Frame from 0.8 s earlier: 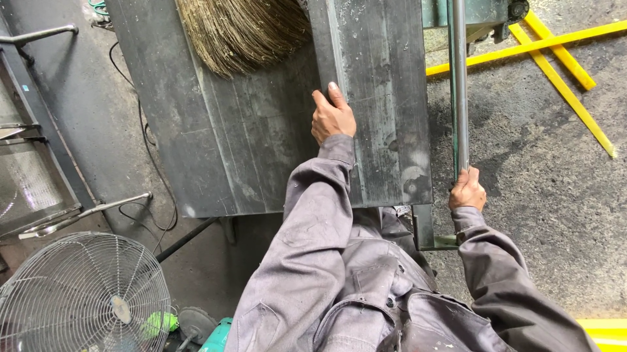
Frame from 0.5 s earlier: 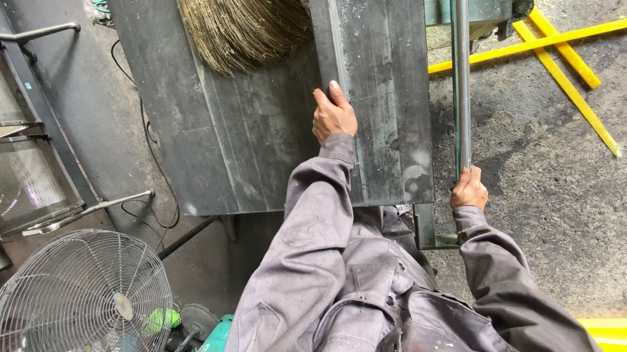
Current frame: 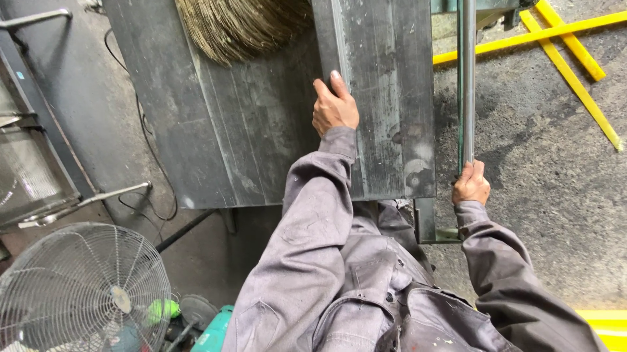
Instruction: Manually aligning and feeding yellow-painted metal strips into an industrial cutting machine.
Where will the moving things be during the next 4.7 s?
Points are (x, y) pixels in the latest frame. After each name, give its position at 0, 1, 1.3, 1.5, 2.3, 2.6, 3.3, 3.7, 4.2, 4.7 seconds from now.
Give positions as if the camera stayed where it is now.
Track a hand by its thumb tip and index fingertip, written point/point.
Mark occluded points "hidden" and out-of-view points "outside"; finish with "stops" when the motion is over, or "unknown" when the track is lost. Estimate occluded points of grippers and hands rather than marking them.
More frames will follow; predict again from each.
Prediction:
right hand: (468, 163)/(468, 167) (469, 163)/(468, 169) (469, 164)/(469, 169) (470, 163)/(467, 169) (469, 163)/(467, 170) (470, 163)/(467, 170) (470, 163)/(466, 171) (469, 162)/(466, 171) (470, 162)/(467, 171) (419, 107)/(425, 96)

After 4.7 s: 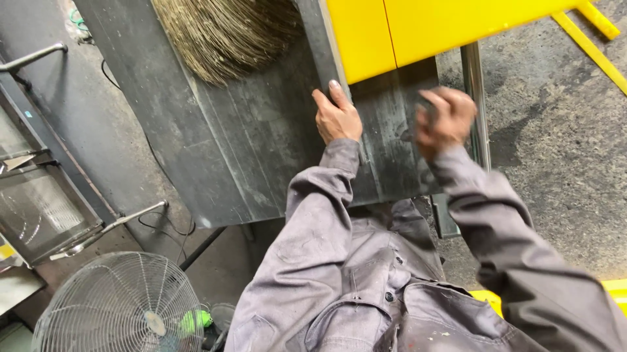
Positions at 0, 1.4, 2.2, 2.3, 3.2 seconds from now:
large yellow sheet: (441, 27) (471, 54) (493, 117) (499, 130) (526, 255)
left hand: (335, 84)/(316, 88) (381, 70)/outside (383, 103)/(387, 11) (385, 111)/(387, 21) (398, 176)/(405, 105)
right hand: (424, 103)/(431, 92) (371, 125)/(391, 90) (385, 177)/(402, 151) (387, 184)/(403, 158) (412, 252)/(406, 256)

